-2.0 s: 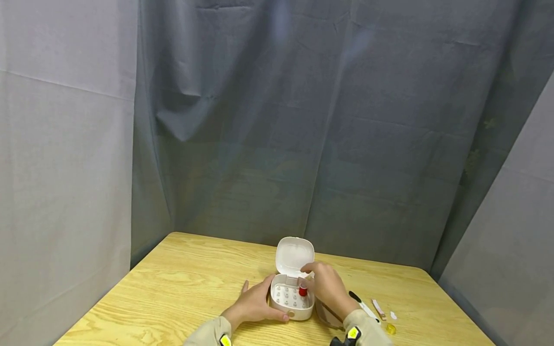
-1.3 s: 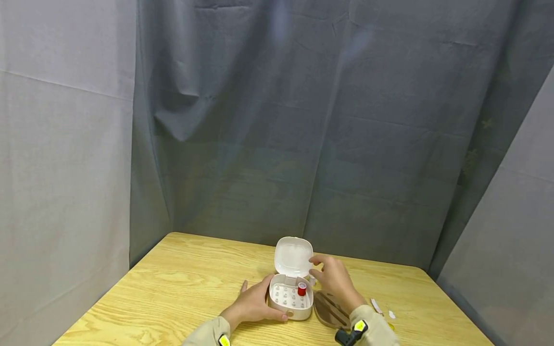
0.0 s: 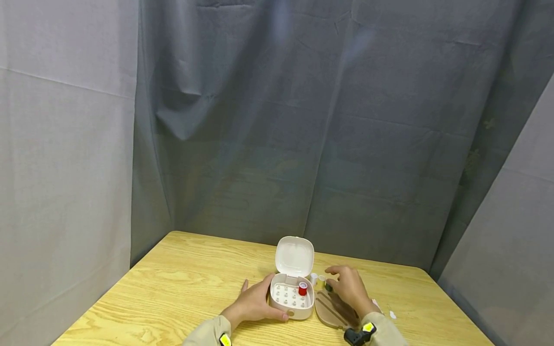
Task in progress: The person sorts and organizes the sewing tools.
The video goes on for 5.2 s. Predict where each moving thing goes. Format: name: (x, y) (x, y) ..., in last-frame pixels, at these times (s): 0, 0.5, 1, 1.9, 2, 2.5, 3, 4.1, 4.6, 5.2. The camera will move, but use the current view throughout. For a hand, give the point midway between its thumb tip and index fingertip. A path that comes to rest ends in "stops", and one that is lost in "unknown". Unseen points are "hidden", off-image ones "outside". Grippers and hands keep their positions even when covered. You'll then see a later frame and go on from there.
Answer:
dark green thread spool: (329, 285) (329, 283) (331, 282) (333, 281) (333, 280) (333, 280) (333, 276) (330, 269) (323, 266) (314, 265)
right hand: (333, 272) (333, 278) (335, 278) (336, 279) (337, 279) (336, 278) (337, 274) (333, 266) (328, 264) (318, 263)

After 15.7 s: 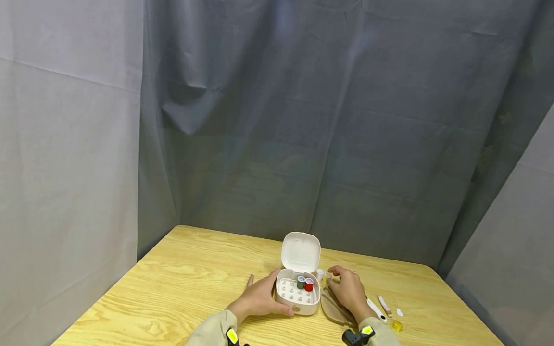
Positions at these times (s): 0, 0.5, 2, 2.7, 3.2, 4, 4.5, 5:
yellow thread spool: (327, 278) (330, 278) (332, 277) (334, 274) (338, 270) (331, 265) (324, 263) (314, 265)
right hand: (335, 272) (337, 274) (338, 272) (339, 268) (344, 265) (339, 259) (333, 258) (322, 259)

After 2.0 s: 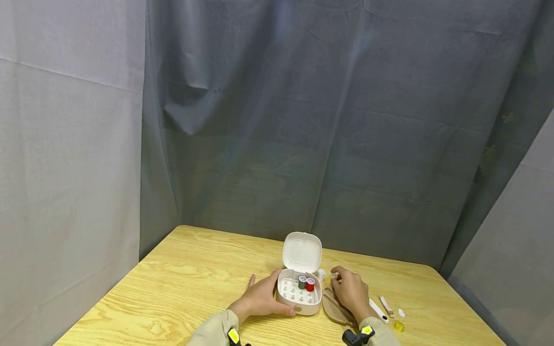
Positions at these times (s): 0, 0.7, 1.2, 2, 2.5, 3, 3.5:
yellow thread spool: (333, 277) (335, 274) (339, 271) (332, 265) (325, 263) (315, 266) (307, 266)
right hand: (339, 272) (341, 268) (345, 265) (340, 259) (334, 258) (323, 259) (314, 260)

